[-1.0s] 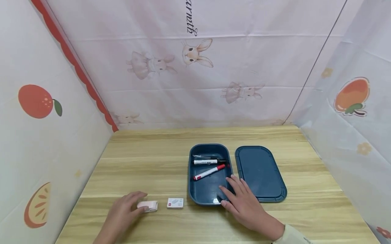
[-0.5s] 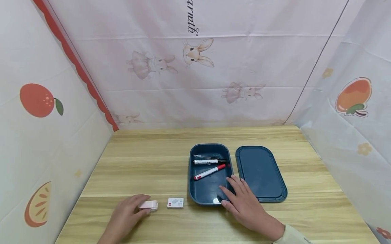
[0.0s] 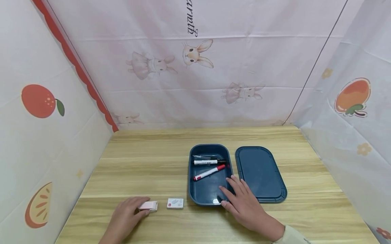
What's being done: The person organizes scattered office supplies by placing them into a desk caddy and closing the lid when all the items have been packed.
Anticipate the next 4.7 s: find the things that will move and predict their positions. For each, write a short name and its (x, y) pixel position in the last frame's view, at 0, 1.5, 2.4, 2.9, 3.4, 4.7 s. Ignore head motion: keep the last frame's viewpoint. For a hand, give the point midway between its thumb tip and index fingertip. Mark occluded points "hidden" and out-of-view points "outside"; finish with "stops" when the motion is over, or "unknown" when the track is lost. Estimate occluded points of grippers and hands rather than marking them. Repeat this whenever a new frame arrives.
small pink stapler: (147, 206) (143, 186) (178, 171) (193, 170) (199, 171) (206, 181)
left hand: (147, 204) (137, 186) (173, 170) (188, 170) (195, 170) (203, 179)

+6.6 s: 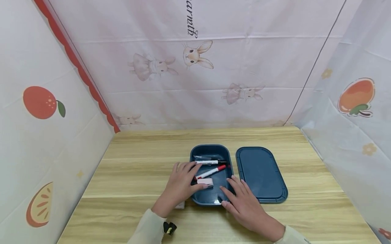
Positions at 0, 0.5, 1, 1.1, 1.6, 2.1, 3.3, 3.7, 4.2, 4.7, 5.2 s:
small white staple box: (180, 205) (180, 205) (180, 205) (180, 205) (180, 205) (174, 204) (184, 177) (193, 173) (207, 172) (215, 173) (221, 176)
left hand: (202, 174) (190, 177) (179, 185) (178, 187) (171, 198) (170, 203) (179, 178) (189, 173) (201, 171) (210, 172) (216, 174)

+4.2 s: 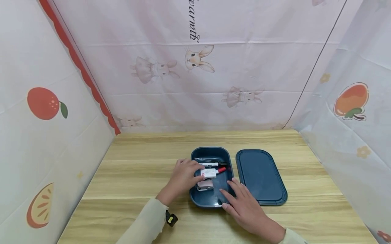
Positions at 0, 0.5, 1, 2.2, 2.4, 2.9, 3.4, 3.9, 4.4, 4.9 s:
small white staple box: (208, 174) (216, 174) (222, 178) (222, 182) stops
left hand: (202, 173) (210, 174) (217, 176) (218, 181) (220, 177) (233, 169) (246, 173) (255, 176) (259, 184) (252, 189)
right hand: (219, 198) (219, 197) (218, 197) (219, 196) (220, 195) (233, 174) (246, 157) (252, 150) (254, 149) (256, 148)

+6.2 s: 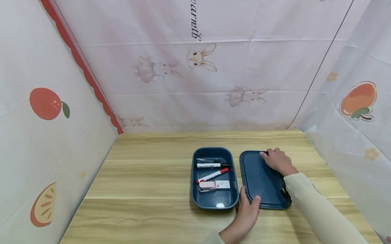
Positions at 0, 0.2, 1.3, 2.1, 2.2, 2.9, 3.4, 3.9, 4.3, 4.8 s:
blue plastic lid: (265, 180) (266, 180) (266, 175) (238, 175) (232, 176) (215, 179) (213, 180) (211, 177) (209, 175) (207, 176)
left hand: (249, 190) (250, 190) (247, 181) (216, 186) (211, 189) (193, 198) (192, 199) (231, 205) (231, 201) (228, 197)
right hand: (262, 152) (263, 152) (266, 147) (245, 144) (242, 144) (227, 147) stops

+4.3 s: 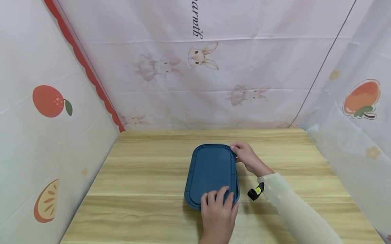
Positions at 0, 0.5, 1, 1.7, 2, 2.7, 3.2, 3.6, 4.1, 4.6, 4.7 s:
blue plastic lid: (211, 176) (210, 176) (207, 168) (203, 157) (204, 159) (208, 163) (215, 169) (214, 174) stops
left hand: (234, 202) (230, 198) (214, 181) (181, 169) (174, 169) (178, 175) (190, 190) stops
right hand: (227, 147) (227, 147) (231, 141) (229, 141) (228, 141) (233, 141) (228, 138) (225, 145) stops

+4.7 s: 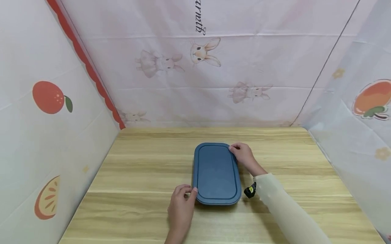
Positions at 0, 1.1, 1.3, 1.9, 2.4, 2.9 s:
left hand: (193, 189) (205, 150) (205, 151) (204, 150) (207, 163) unknown
right hand: (226, 147) (210, 174) (208, 176) (207, 176) (215, 157) (216, 155)

